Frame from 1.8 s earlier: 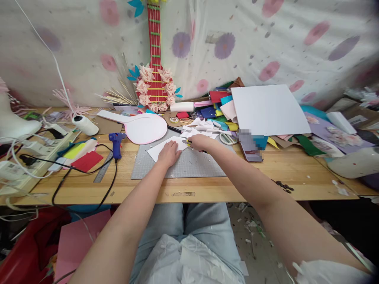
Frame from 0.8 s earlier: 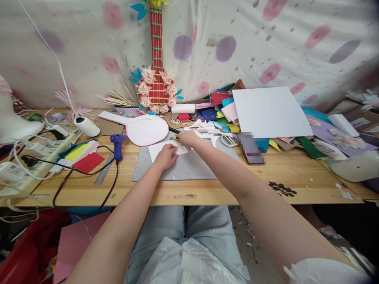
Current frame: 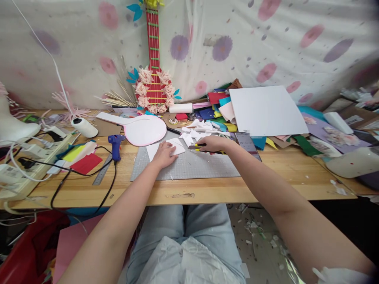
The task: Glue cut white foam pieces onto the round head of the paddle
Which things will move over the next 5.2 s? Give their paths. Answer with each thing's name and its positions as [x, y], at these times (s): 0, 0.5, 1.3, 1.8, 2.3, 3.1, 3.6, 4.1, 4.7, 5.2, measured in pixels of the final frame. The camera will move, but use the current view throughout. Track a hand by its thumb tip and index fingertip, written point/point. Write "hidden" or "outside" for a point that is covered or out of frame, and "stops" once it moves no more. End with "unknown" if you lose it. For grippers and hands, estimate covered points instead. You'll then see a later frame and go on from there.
yellow and black utility knife: [203, 149] [193, 146] [201, 137] [184, 141] [183, 143] [196, 147] [203, 136] [197, 139] [197, 143] [188, 140]
white paddle with pink rim: [145, 130] [145, 130] [145, 130] [145, 130] [145, 130] [145, 130] [145, 130] [148, 127] [151, 124] [152, 125]
left hand: [176, 155]/[177, 150] [176, 156]/[172, 143] [182, 156]/[176, 145] [173, 151]/[175, 148] [172, 149]/[172, 147] [179, 148]/[174, 141] [179, 156]/[179, 145] unknown
right hand: [200, 151]/[197, 150] [182, 140]/[184, 135] [190, 128]/[191, 128] [183, 142]/[182, 139] [184, 144]/[183, 144] [184, 137]/[185, 139] [195, 133]/[198, 128] [189, 134]/[192, 130] [187, 138]/[191, 135] [185, 140]/[185, 136]

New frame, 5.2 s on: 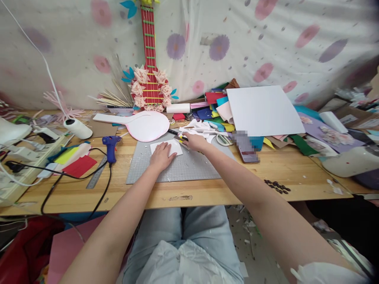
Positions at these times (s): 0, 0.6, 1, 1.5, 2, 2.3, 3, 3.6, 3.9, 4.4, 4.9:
yellow and black utility knife: [185, 141] [182, 144] [199, 148] [186, 144] [173, 136] [177, 139] [174, 139] [195, 148] [178, 141] [171, 140] [168, 138]
left hand: [175, 153]/[172, 147] [176, 154]/[172, 147] [178, 156]/[170, 147] [177, 155]/[168, 145] [171, 150]/[167, 146] [173, 150]/[168, 146] [171, 150]/[169, 147] [173, 153]/[171, 146] [165, 155]/[171, 147] stops
right hand: [182, 141]/[182, 137] [182, 144]/[181, 143] [197, 149]/[194, 146] [182, 146]/[179, 139] [175, 140]/[173, 137] [180, 142]/[178, 139] [179, 143]/[176, 143] [192, 147]/[188, 141] [177, 143]/[175, 138] [174, 141]/[170, 138] [172, 140]/[168, 140]

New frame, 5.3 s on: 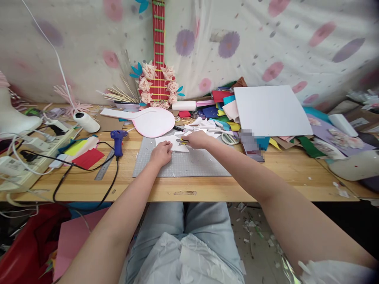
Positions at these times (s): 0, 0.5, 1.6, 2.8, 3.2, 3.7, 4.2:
yellow and black utility knife: [185, 143] [185, 136] [185, 142] [177, 139] [185, 141] [201, 144] hidden
left hand: [171, 151]/[173, 145] [167, 152]/[175, 147] [169, 148]/[173, 147] [177, 149]/[172, 145] [177, 149]/[172, 147] [178, 149]/[171, 146] [177, 149]/[174, 134]
right hand: [187, 143]/[183, 140] [186, 138]/[182, 132] [186, 142]/[180, 138] [179, 139]/[174, 136] [188, 143]/[182, 139] [202, 144]/[197, 139] unknown

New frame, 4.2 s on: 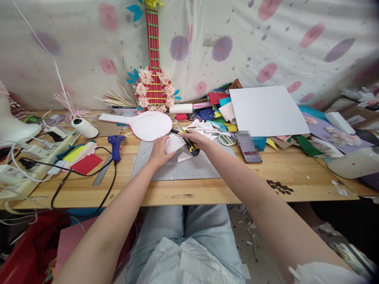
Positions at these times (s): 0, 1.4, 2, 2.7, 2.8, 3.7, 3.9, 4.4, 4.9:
yellow and black utility knife: hidden [191, 144] [168, 141] [193, 149] [194, 148] [171, 145] [183, 150] [192, 145] [168, 146]
white foam sheet: [174, 144] [168, 148] [167, 148] [168, 147] [167, 148] [166, 146] [167, 147] [166, 149] [163, 149]
left hand: [175, 152]/[171, 138] [170, 154]/[164, 144] [168, 153]/[169, 152] [169, 153]/[168, 148] [168, 154]/[165, 144] [168, 153]/[166, 151] [168, 153]/[166, 151] [167, 154]/[164, 146] [163, 152]/[161, 149]

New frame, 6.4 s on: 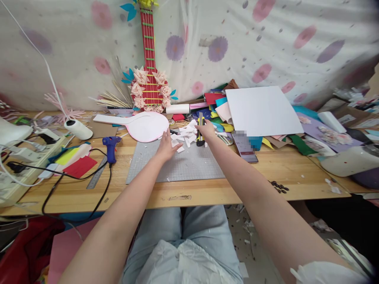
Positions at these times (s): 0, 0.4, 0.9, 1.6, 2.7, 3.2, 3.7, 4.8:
yellow and black utility knife: [200, 130] [194, 144] [187, 147] [190, 139] [177, 147] [192, 154] [184, 151] [186, 140]
small white foam strip: [178, 147] [178, 145] [176, 146] [172, 147] [170, 150] [171, 149] [173, 145] [165, 142]
left hand: [179, 145]/[172, 132] [179, 151]/[174, 138] [177, 153]/[173, 138] [175, 152]/[171, 135] [167, 150]/[169, 152] [167, 150]/[169, 151] [168, 148]/[170, 148] [164, 150]/[168, 144]
right hand: [194, 127]/[200, 120] [187, 142]/[192, 133] [179, 144]/[180, 141] [182, 136]/[184, 129] [179, 148]/[174, 146] [193, 156]/[187, 151] [177, 144]/[178, 142] [185, 140]/[185, 141]

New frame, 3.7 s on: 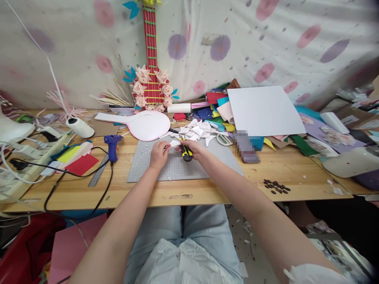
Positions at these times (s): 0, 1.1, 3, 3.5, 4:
yellow and black utility knife: [185, 150] [187, 140] hidden [188, 120] [188, 120]
white paddle with pink rim: [149, 125] [149, 125] [152, 120] [163, 146] [167, 154]
small white foam strip: [175, 144] [166, 142] hidden hidden hidden
left hand: [169, 147]/[171, 148] [164, 149]/[169, 143] [145, 136]/[135, 127] [149, 145]/[139, 143] [153, 151]/[143, 144]
right hand: [178, 143]/[179, 141] [186, 140]/[186, 140] [173, 125]/[174, 118] [188, 156]/[187, 144] [188, 132]/[186, 132]

